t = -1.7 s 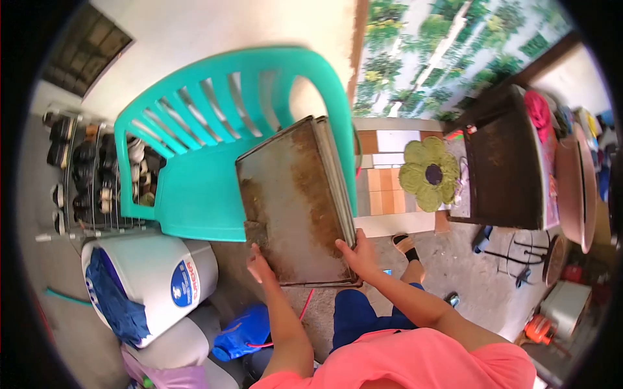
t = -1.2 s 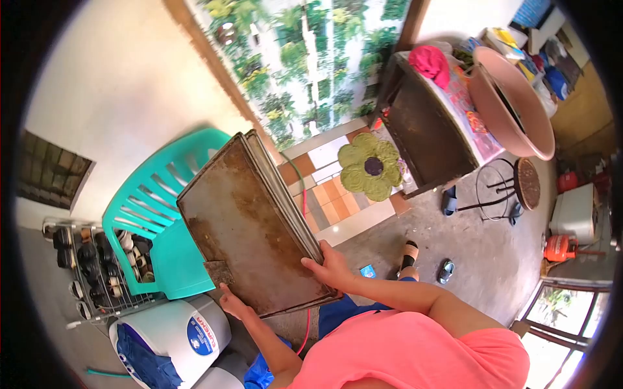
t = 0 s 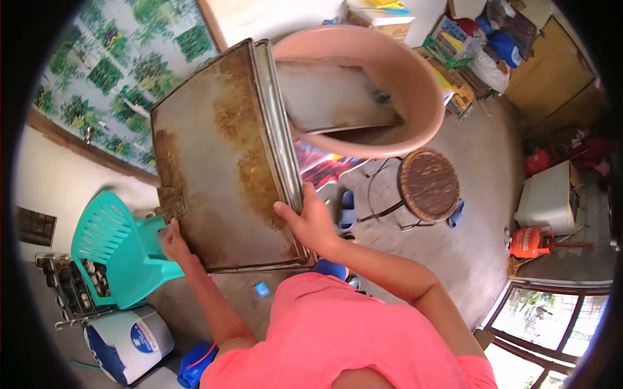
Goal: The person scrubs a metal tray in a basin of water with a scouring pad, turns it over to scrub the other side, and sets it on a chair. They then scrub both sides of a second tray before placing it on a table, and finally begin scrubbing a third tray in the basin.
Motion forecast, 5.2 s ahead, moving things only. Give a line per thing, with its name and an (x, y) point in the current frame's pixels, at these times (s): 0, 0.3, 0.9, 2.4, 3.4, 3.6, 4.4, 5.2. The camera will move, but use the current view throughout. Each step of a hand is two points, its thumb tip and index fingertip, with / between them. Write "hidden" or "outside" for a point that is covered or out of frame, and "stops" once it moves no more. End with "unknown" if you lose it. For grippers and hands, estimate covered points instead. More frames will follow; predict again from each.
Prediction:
stack of stained metal trays: (226, 163) (281, 127) (417, 110) (512, 96) (449, 72) (441, 77) (444, 76) (445, 83)
left hand: (173, 220)/(176, 233) (205, 192)/(207, 209) (341, 151)/(331, 176) (482, 96)/(475, 101) (441, 93)/(439, 102) (436, 97)/(433, 107) (457, 97)/(449, 97) (446, 149)/(438, 150)
right hand: (278, 205)/(300, 197) (352, 171)/(366, 164) (479, 156)/(474, 153) (521, 117)/(520, 123) (460, 77)/(462, 79) (453, 82)/(455, 84) (457, 94)/(454, 93) (460, 135)/(457, 133)

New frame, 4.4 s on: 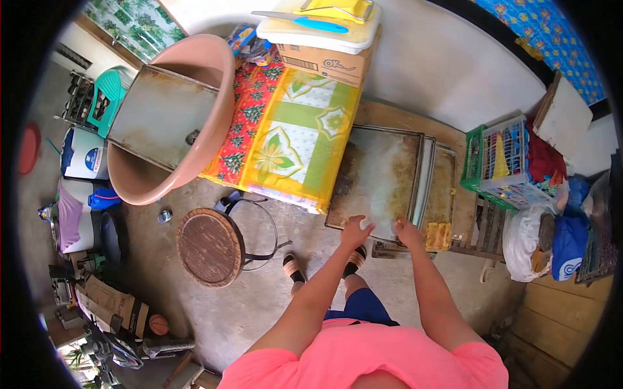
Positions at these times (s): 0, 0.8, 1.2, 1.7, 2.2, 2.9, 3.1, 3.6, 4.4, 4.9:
round wooden stool: (210, 247) (210, 247) (210, 247) (211, 247) (214, 247) (172, 232) (161, 225) (157, 220) (135, 216) (135, 216)
left hand: (371, 226)/(364, 216) (225, 245)/(224, 237) (195, 237)/(186, 229) (180, 240)/(176, 248) (180, 233)/(181, 235) (144, 219)/(143, 222) (138, 212)/(137, 216) (137, 212)/(136, 216) (116, 147)/(109, 142) (116, 166)/(111, 167)
right hand: (395, 224)/(399, 219) (304, 261)/(313, 257) (253, 248)/(260, 244) (225, 241)/(244, 225) (221, 228)/(241, 233) (181, 214)/(202, 214) (167, 210)/(189, 210) (159, 206)/(174, 205) (179, 136)/(184, 114) (219, 96)/(223, 70)

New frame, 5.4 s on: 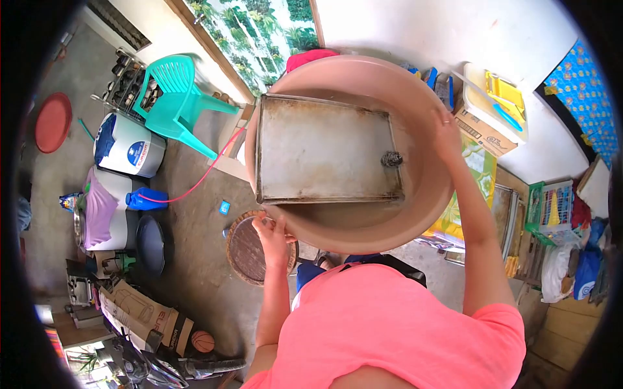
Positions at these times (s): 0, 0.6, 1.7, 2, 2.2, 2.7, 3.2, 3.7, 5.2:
steel wool scouring pad: (391, 159) (360, 188) (299, 190) (270, 188) (314, 188) (347, 132) (372, 115) (350, 109) (264, 137)
left hand: (281, 215)/(267, 212) (258, 168)/(247, 162) (261, 165)/(256, 156) (259, 166)/(255, 158) (257, 166)/(255, 159) (256, 168)/(253, 162) stops
right hand: (437, 133)/(432, 110) (359, 194)/(359, 183) (301, 197)/(302, 196) (279, 192)/(280, 192) (308, 194)/(308, 194) (344, 132)/(342, 131) (361, 113)/(360, 113) (348, 107)/(349, 107) (266, 141)/(265, 142)

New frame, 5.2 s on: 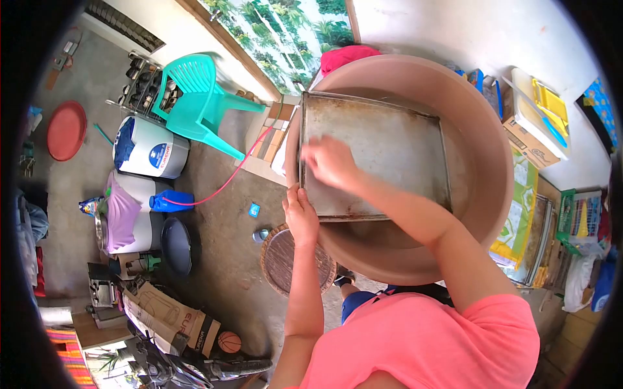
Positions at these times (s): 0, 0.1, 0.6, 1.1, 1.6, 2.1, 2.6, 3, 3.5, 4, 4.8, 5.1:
steel wool scouring pad: (311, 154) (311, 113) (368, 104) (380, 108) (437, 182) (440, 203) (388, 204) (403, 167) (389, 122) (412, 112) (434, 151) (406, 134)
right hand: (312, 158)/(311, 160) (315, 127)/(314, 128) (369, 103)/(367, 102) (379, 108)/(377, 108) (437, 193)/(441, 179) (444, 213)/(438, 207) (396, 213)/(389, 206) (408, 173)/(406, 169) (398, 128)/(393, 125) (411, 115)/(408, 112) (441, 156)/(439, 147) (410, 141)/(405, 131)

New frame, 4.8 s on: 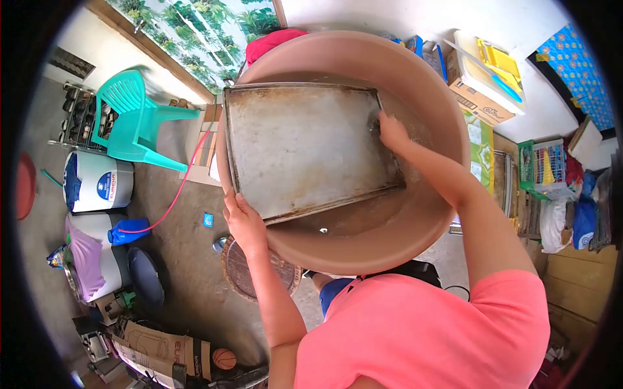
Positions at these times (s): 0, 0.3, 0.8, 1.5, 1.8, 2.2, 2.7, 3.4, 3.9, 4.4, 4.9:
steel wool scouring pad: (377, 124) (343, 112) (247, 109) (231, 134) (230, 108) (227, 100) (234, 147) (333, 110) (292, 200) (259, 211) (278, 212)
left hand: (239, 196)/(231, 189) (237, 196)/(230, 189) (239, 196)/(232, 190) (238, 195)/(230, 188) (238, 194)/(231, 188) (236, 195)/(230, 188) (227, 200)/(221, 193) (234, 194)/(223, 191) (214, 203)/(222, 191) stops
right hand: (386, 129)/(382, 119) (349, 119)/(342, 110) (256, 121)/(245, 117) (232, 131)/(231, 127) (234, 119)/(231, 117) (224, 102)/(225, 94) (231, 150)/(232, 141) (329, 110)/(329, 107) (305, 209)/(289, 203) (272, 225)/(267, 222) (281, 209)/(266, 203)

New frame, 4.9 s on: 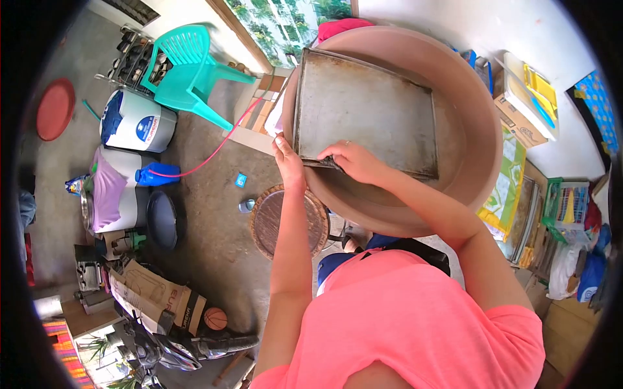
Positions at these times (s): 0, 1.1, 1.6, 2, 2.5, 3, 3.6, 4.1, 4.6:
steel wool scouring pad: (330, 160) (326, 156) (310, 155) (307, 151) (319, 157) (309, 153) (346, 161) (313, 157) (332, 162)
left hand: (277, 137)/(282, 134) (277, 138)/(283, 133) (277, 138)/(285, 131) (277, 139)/(286, 131) (276, 139)/(284, 131) (277, 140)/(285, 132) (292, 122)/(281, 128) (292, 122)/(278, 110) (301, 121)/(282, 110)
right hand: (334, 158)/(321, 150) (335, 162)/(327, 156) (310, 163)/(305, 157) (310, 161)/(305, 159) (320, 167)/(316, 162) (311, 164)/(308, 161) (350, 172)/(342, 162) (316, 169)/(308, 165) (334, 172)/(328, 164)

